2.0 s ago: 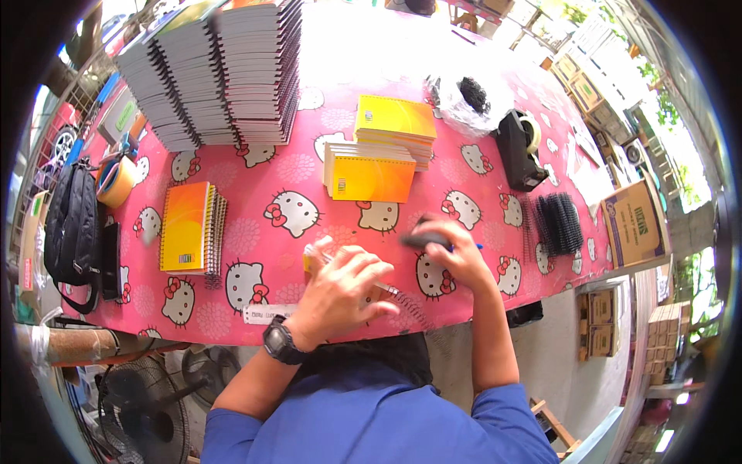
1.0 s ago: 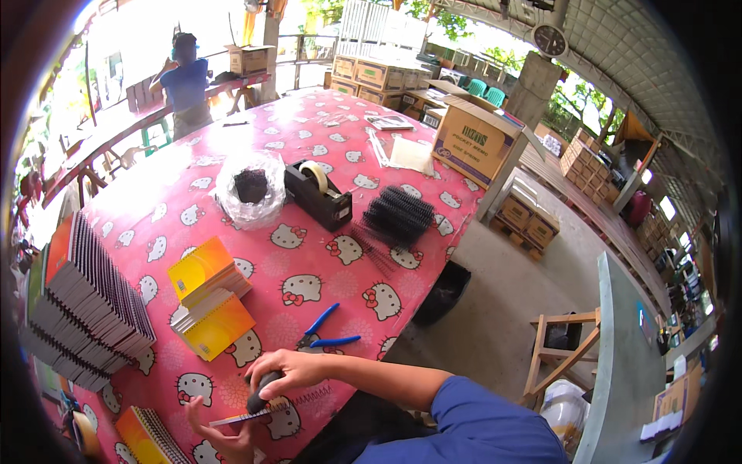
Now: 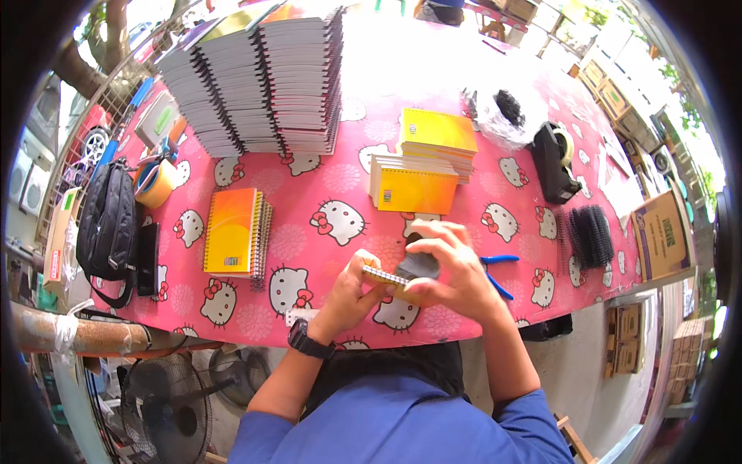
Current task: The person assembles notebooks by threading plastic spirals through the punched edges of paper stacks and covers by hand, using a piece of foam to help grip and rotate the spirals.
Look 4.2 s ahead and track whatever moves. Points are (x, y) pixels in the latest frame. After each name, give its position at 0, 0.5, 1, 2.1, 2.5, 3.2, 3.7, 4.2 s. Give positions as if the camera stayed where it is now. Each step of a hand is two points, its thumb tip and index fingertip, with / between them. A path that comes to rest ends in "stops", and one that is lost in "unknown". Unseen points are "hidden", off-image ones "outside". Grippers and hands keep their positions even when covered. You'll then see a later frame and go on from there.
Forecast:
dark grey foam piece: (419, 260) hidden hidden (422, 306) (480, 209) (485, 216) stops
yellow-orange notebook: (397, 284) (399, 288) (374, 290) (238, 229) (232, 224) stops
yellow-orange notebook: (416, 191) (416, 191) (416, 191) (416, 191) (418, 190) (400, 256) (397, 269) (396, 269)
black plastic spiral: (397, 280) (416, 287) (375, 283) (280, 238) (256, 225) stops
black plastic spiral: hidden hidden hidden hidden hidden (561, 231) (524, 249) (457, 278)
left hand: (388, 286)/(380, 269) (394, 289)/(386, 275) (378, 289)/(366, 277) (247, 179)/(240, 170) (406, 175)/(407, 161) (385, 260)/(399, 252) (392, 280)/(413, 259) (401, 278)/(408, 266)
right hand: (404, 284)/(415, 245) (391, 295)/(402, 274) (373, 291)/(380, 274) (408, 295)/(423, 284) (494, 194)/(498, 196) (557, 236)/(561, 236) (439, 250)/(448, 228) (444, 283)/(443, 271)

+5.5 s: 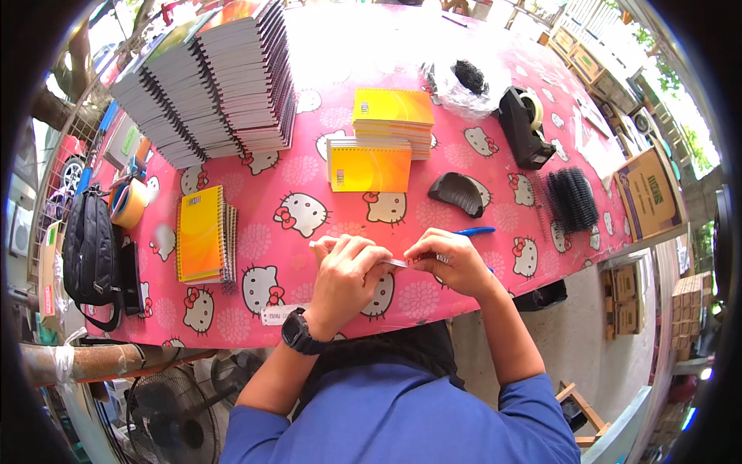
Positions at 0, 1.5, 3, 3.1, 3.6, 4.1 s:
dark grey foam piece: (457, 193) (457, 193) (409, 264) (431, 259) (420, 273) (397, 275)
yellow-orange notebook: (359, 254) (351, 262) (362, 270) stops
black plastic spiral: (427, 259) (437, 287) (427, 292) (436, 293) (390, 281) (420, 295)
left hand: (387, 265)/(386, 259) (404, 280)/(402, 265) (382, 284)/(381, 267) (381, 282)/(381, 256) (364, 269)/(334, 231) (364, 274)/(346, 253)
right hand: (412, 268)/(409, 258) (440, 225)/(435, 201) (430, 279)/(409, 263) (438, 274)/(414, 255) (429, 269)/(400, 259) (419, 268)/(392, 256)

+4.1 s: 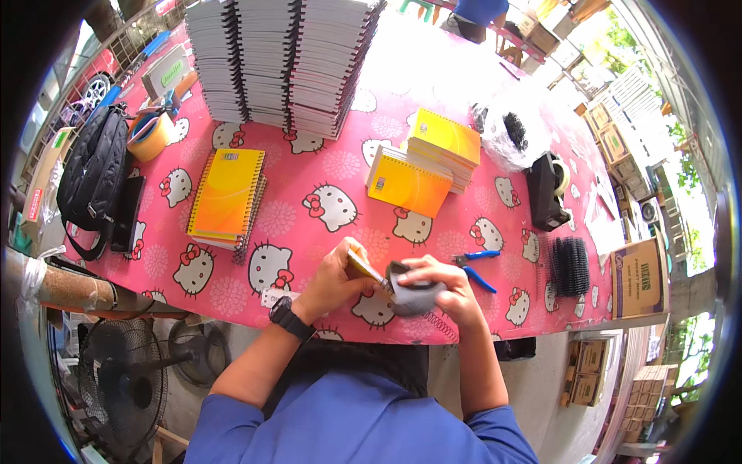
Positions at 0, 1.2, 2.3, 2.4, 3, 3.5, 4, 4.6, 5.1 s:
dark grey foam piece: (413, 291) (422, 264) (393, 300) (390, 305) (422, 282) (392, 262) (481, 235) stops
yellow-orange notebook: (371, 276) (397, 286) (384, 280) (384, 279) (396, 287) (391, 290) (394, 274) (382, 282) (209, 176)
black plastic spiral: (427, 316) (415, 288) (395, 262) (400, 266) (412, 294) (404, 298) (421, 279) (389, 280) (182, 175)
left hand: (374, 282)/(364, 258) (369, 270)/(375, 263) (376, 262)/(377, 257) (376, 260)/(377, 256) (361, 270)/(367, 256) (362, 266)/(370, 247) (391, 273)/(392, 264) (383, 284)/(378, 273) (188, 210)/(182, 202)
right hand: (440, 290)/(410, 272) (437, 277)/(420, 252) (395, 325)/(408, 289) (389, 335)/(397, 300) (451, 280)/(423, 276) (409, 272)/(402, 256) (392, 284)/(408, 264) (382, 289)/(395, 276) (434, 189)/(445, 169)

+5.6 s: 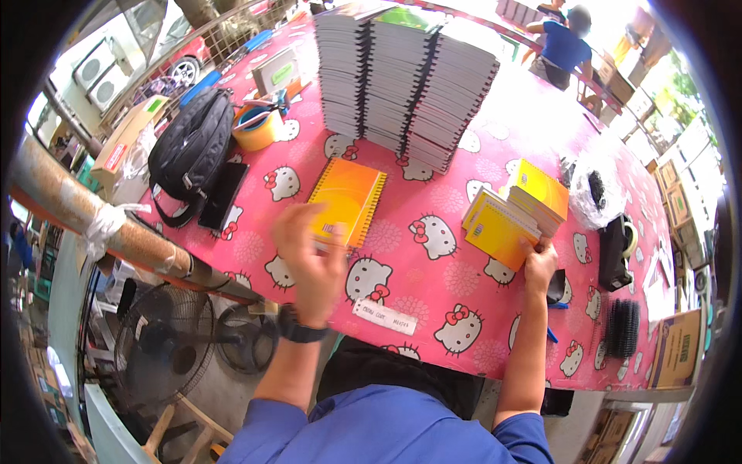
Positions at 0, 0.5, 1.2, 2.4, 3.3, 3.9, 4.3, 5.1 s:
dark grey foam piece: (556, 285) (556, 285) (556, 285) (556, 285) (537, 289) (503, 311) (516, 315) (489, 288)
yellow-orange notebook: (501, 235) (460, 297) (458, 294) (458, 295) (442, 297) (452, 303) (456, 297) (458, 303)
black plastic spiral: hidden hidden hidden (503, 320) (497, 339) (479, 325) (501, 335) (481, 322)
left hand: (343, 227)/(326, 205) (473, 317)/(501, 300) (470, 310)/(489, 299) (471, 313)/(488, 303) (480, 336)/(481, 318) (468, 320)/(460, 310) (468, 314)/(474, 296) (456, 305)/(448, 281)
right hand: (523, 236)/(529, 234) (496, 322)/(499, 314) (562, 302)/(561, 289) (500, 321)/(503, 314) (521, 296)/(533, 276) (500, 319)/(492, 307) (534, 317)/(510, 307) (493, 294)/(487, 287)

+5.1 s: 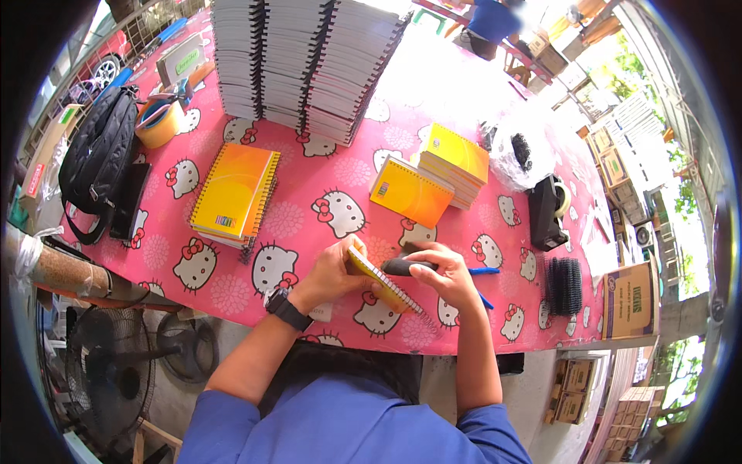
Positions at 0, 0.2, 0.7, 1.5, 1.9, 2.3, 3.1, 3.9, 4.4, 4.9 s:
dark grey foam piece: (407, 263) (405, 264) (388, 253) (431, 254) stops
yellow-orange notebook: (378, 282) (385, 283) (383, 283) (394, 291) (395, 304) (359, 286) (234, 190) stops
yellow-orange notebook: (410, 194) (410, 194) (410, 194) (410, 194) (410, 194) (410, 194) (409, 196) (406, 222) (376, 279) (371, 284)
black plastic spiral: (406, 299) (409, 288) (399, 290) (413, 297) (401, 291) (380, 276) (258, 195) stops
black plastic spiral: hidden hidden hidden hidden hidden hidden hidden (543, 286) (400, 291) (433, 312)
left hand: (375, 285)/(364, 260) (377, 282)/(365, 258) (375, 287)/(367, 263) (395, 299)/(392, 283) (396, 299)/(390, 284) (342, 259)/(336, 250) (401, 183)/(409, 162) (381, 211)/(383, 207) (357, 282)/(382, 256) (373, 296)/(387, 286)
right hand: (413, 269)/(407, 262) (424, 271)/(405, 261) (398, 262)/(391, 251) (392, 301)/(407, 284) (399, 299)/(411, 288) (363, 303)/(388, 252) (461, 287)/(468, 279) (537, 295)/(544, 284) (396, 312)/(414, 279) (418, 312)/(420, 298)

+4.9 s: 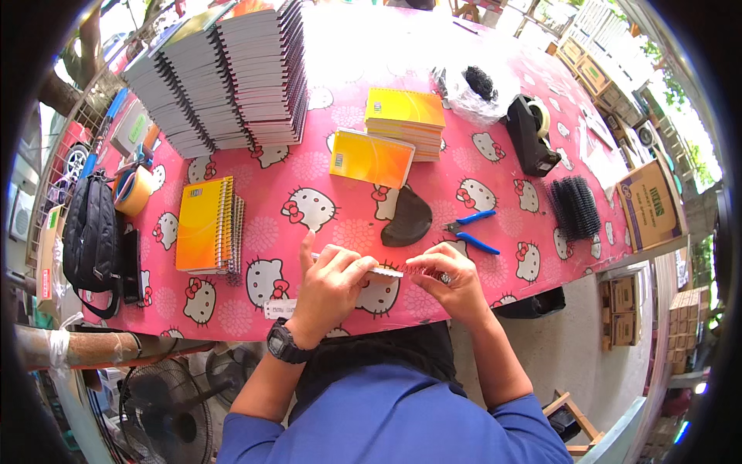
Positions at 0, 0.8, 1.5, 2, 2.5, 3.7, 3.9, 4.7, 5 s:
dark grey foam piece: (407, 218) (407, 218) (427, 292) (393, 273) (374, 256) (374, 239) stops
yellow-orange notebook: (359, 266) (352, 274) (359, 274) (350, 271) (361, 280) (362, 276) (357, 280) (178, 216) (176, 231)
black plastic spiral: (429, 275) (425, 297) (406, 299) (413, 300) (400, 289) (385, 264) (388, 272) (162, 213) (165, 231)
left hand: (364, 277)/(373, 263) (398, 298)/(398, 283) (383, 295)/(374, 272) (384, 293)/(371, 248) (363, 283)/(338, 257) (374, 276)/(358, 264) (368, 277)/(354, 268) (179, 246)/(157, 231) (179, 258)/(162, 242)
right hand: (414, 280)/(410, 265) (418, 271)/(411, 238) (463, 299)/(422, 288) (406, 287)/(399, 266) (393, 271)/(386, 250) (374, 272)/(374, 247) (366, 284)/(367, 260) (390, 246)/(408, 187) (404, 197)/(412, 183)

